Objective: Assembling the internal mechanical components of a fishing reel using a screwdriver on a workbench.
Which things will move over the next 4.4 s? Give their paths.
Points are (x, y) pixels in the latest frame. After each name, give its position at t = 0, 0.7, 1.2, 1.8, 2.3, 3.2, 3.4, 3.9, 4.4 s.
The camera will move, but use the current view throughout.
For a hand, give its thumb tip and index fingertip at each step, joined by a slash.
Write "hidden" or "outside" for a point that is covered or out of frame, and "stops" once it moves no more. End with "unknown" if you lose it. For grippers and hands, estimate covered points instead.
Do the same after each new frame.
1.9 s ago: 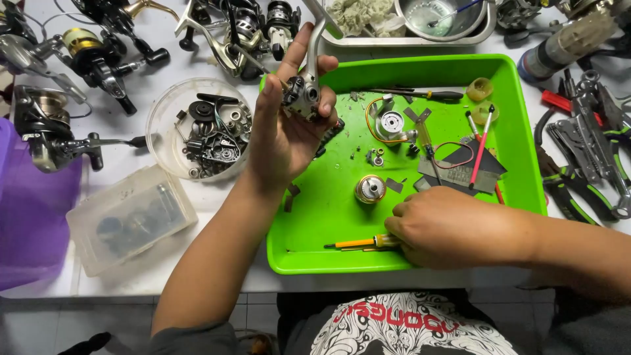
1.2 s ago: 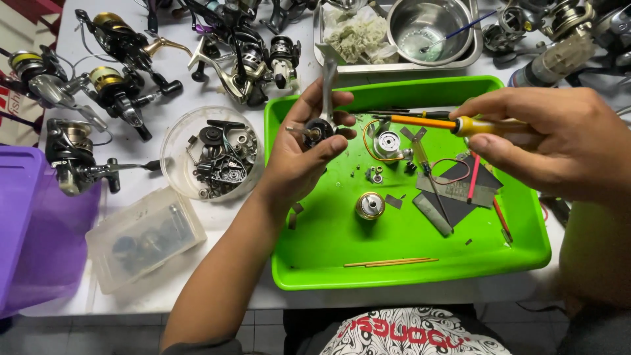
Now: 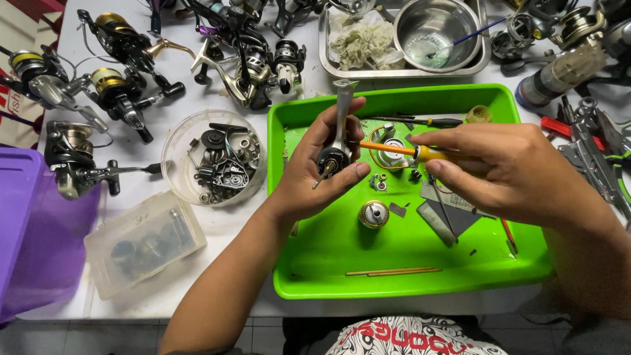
left hand: (366, 165)/(361, 105) (366, 165)/(363, 97) (364, 163)/(361, 99) (362, 162)/(357, 97) (360, 161)/(358, 98) (361, 159)/(356, 95) stops
right hand: (429, 170)/(416, 139) (420, 179)/(410, 156) (425, 168)/(424, 156) (420, 173)/(416, 154) (422, 169)/(419, 153) (422, 167)/(433, 140) (429, 165)/(421, 143) (433, 162)/(432, 134) (432, 177)/(430, 119)

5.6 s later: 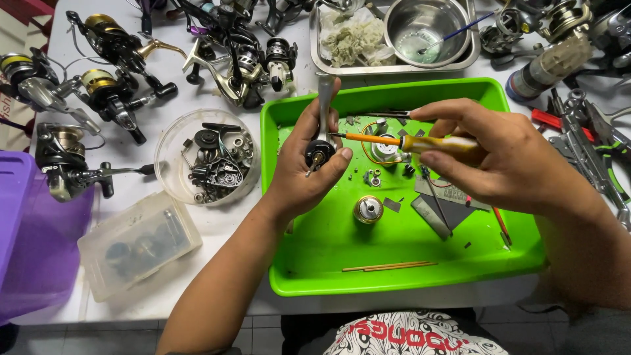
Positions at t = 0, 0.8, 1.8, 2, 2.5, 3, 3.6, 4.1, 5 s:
orange and yellow screwdriver: (408, 143) (412, 145) (413, 143) (415, 143) (413, 143) (419, 139) (455, 133) (377, 122) (372, 115)
right hand: (426, 161)/(416, 119) (429, 168)/(419, 111) (423, 158)/(411, 135) (426, 160)/(413, 132) (420, 160)/(410, 130) (426, 156)/(418, 131) (426, 156)/(431, 142) (339, 137)/(342, 143) (333, 136)/(346, 139)

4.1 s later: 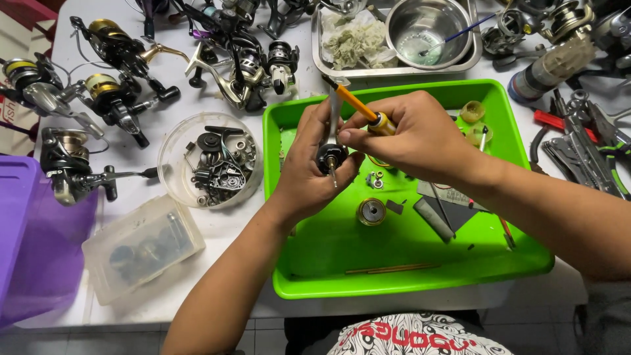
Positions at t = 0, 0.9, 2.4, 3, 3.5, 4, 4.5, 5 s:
silver fishing reel body: (331, 148) (326, 145) (306, 120) (294, 115) (317, 125) (321, 129) (325, 135) (328, 136)
orange and yellow screwdriver: (379, 122) (374, 116) (436, 133) (418, 146) (407, 161) (403, 164) stops
left hand: (356, 154)/(343, 91) (352, 150)/(331, 90) (325, 136)/(319, 89) (301, 126)/(297, 97) (327, 137)/(322, 85) (339, 141)/(330, 85) (348, 147)/(332, 86) (349, 150)/(332, 89)
right hand: (342, 138)/(344, 144) (335, 137)/(349, 139) (443, 154)/(428, 120) (424, 172)/(407, 133) (416, 182)/(401, 151) (413, 185)/(396, 158) (407, 176)/(386, 174) (406, 176)/(386, 170)

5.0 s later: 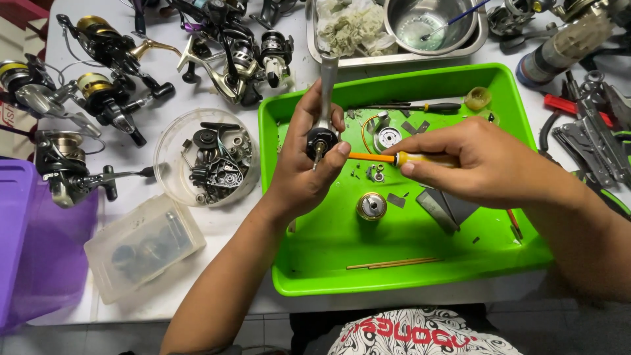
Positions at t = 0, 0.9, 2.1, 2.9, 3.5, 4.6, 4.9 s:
orange and yellow screwdriver: (403, 160) (406, 160) (408, 158) (416, 155) (430, 141) (416, 153) (422, 152)
left hand: (344, 146)/(326, 81) (340, 145)/(333, 86) (339, 138)/(328, 87) (327, 129)/(328, 86) (357, 157)/(343, 82) (356, 150)/(327, 76) (354, 144)/(321, 75)
right hand: (405, 171)/(384, 165) (407, 173)/(400, 153) (410, 171)/(402, 149) (419, 169)/(413, 144) (434, 158)/(425, 126) (422, 169)/(412, 139) (428, 160)/(413, 151)

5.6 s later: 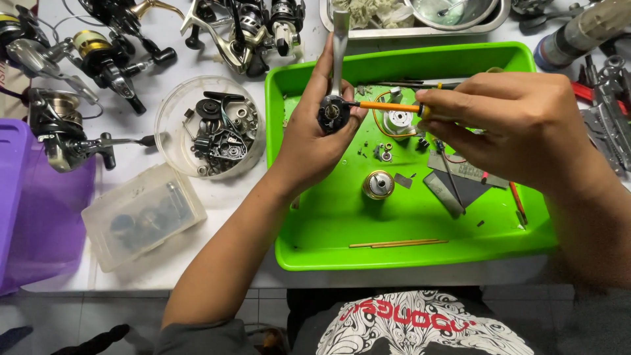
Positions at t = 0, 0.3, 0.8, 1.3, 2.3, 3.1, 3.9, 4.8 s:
silver fishing reel body: (334, 101) (338, 105) (339, 105) (338, 102) (336, 103) (338, 104) (339, 104) (347, 93)
orange and yellow screwdriver: (425, 110) (430, 113) (432, 112) (431, 111) (428, 114) (430, 113) (434, 115) (450, 110)
left hand: (362, 108)/(330, 39) (367, 115)/(337, 44) (368, 116)/(341, 45) (367, 115)/(339, 44) (366, 117)/(340, 47) (368, 117)/(343, 48) (368, 117)/(343, 48) (378, 106)/(347, 27)
right hand: (423, 119)/(422, 100) (430, 122)/(435, 108) (433, 117)/(436, 111) (431, 126)/(434, 105) (431, 121)/(430, 120) (433, 117)/(433, 114) (444, 116)/(425, 104) (454, 120)/(438, 101)

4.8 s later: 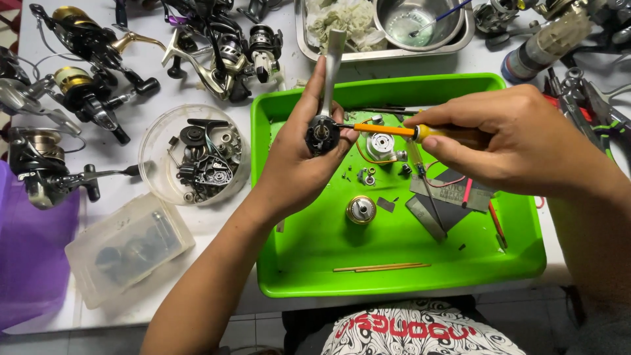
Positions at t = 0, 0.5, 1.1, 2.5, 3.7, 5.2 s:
silver fishing reel body: (324, 120) (316, 130) (318, 135) (321, 142) (285, 117) (305, 122)
orange and yellow screwdriver: (422, 133) (403, 135) (393, 141) (371, 127) (404, 115) (387, 142)
left hand: (354, 132)/(321, 59) (343, 138)/(308, 78) (344, 145)/(311, 83) (343, 155)/(309, 87) (299, 125)/(283, 74) (308, 134)/(314, 104)
right hand: (427, 142)/(411, 124) (397, 153)/(392, 133) (394, 151)/(381, 139) (334, 143)/(338, 141) (398, 142)/(376, 92) (392, 159)/(383, 134)

